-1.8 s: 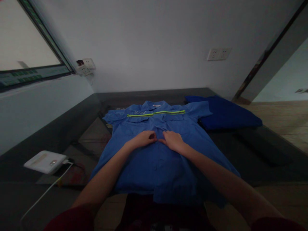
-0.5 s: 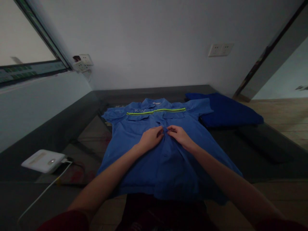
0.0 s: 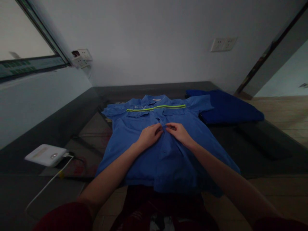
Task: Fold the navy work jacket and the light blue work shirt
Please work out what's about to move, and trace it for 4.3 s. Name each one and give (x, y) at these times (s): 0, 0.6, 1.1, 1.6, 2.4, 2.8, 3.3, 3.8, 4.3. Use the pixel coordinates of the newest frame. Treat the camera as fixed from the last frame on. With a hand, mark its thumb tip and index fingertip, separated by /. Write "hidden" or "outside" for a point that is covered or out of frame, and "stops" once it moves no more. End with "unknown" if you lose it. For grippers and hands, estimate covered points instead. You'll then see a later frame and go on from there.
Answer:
right hand: (165, 129)/(164, 127) (164, 132)/(167, 133) (168, 133)/(166, 132) (166, 133)/(162, 130) (165, 129)/(163, 128) (164, 132)/(164, 133) (163, 134)/(163, 135) stops

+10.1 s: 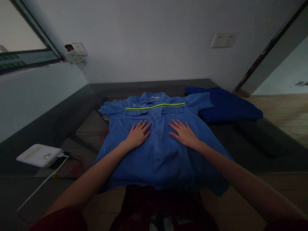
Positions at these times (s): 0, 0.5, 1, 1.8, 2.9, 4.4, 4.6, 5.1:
left hand: (150, 132)/(151, 124) (150, 120)/(152, 114) (153, 139)/(154, 139) (155, 146)/(155, 144) (161, 138)/(160, 139) (158, 139)/(158, 141) (159, 139)/(160, 140) (159, 141)/(161, 142)
right hand: (170, 133)/(169, 124) (170, 120)/(169, 114) (157, 148)/(156, 146) (164, 149)/(161, 143) (167, 137)/(165, 135) (163, 141)/(160, 136) (165, 137)/(161, 138) (165, 139)/(162, 141)

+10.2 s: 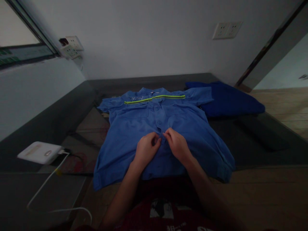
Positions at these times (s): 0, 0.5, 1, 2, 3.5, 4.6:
left hand: (160, 139)/(159, 142) (160, 139)/(159, 141) (158, 135)/(158, 137) (155, 136)/(157, 134) (154, 155)/(155, 156) (163, 171)/(161, 170)
right hand: (165, 133)/(165, 138) (163, 135)/(164, 139) (163, 135)/(163, 139) (168, 136)/(166, 130) (165, 172)/(163, 169) (169, 161)/(167, 159)

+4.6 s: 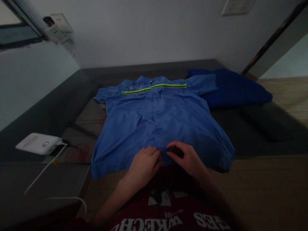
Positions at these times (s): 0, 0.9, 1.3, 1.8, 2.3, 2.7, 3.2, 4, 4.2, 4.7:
left hand: (161, 161)/(160, 161) (163, 148)/(162, 151) (163, 148)/(161, 151) (164, 149)/(162, 152) (161, 147)/(161, 151) (158, 147)/(162, 147) (157, 148)/(161, 147) (161, 148)/(162, 143) stops
right hand: (168, 152)/(166, 150) (167, 144)/(166, 144) (170, 147)/(164, 146) (169, 149)/(163, 146) (166, 145)/(166, 146) (168, 146)/(165, 145) (167, 146)/(166, 148) (165, 147)/(164, 147) (164, 148)/(164, 151) (166, 149)/(167, 154)

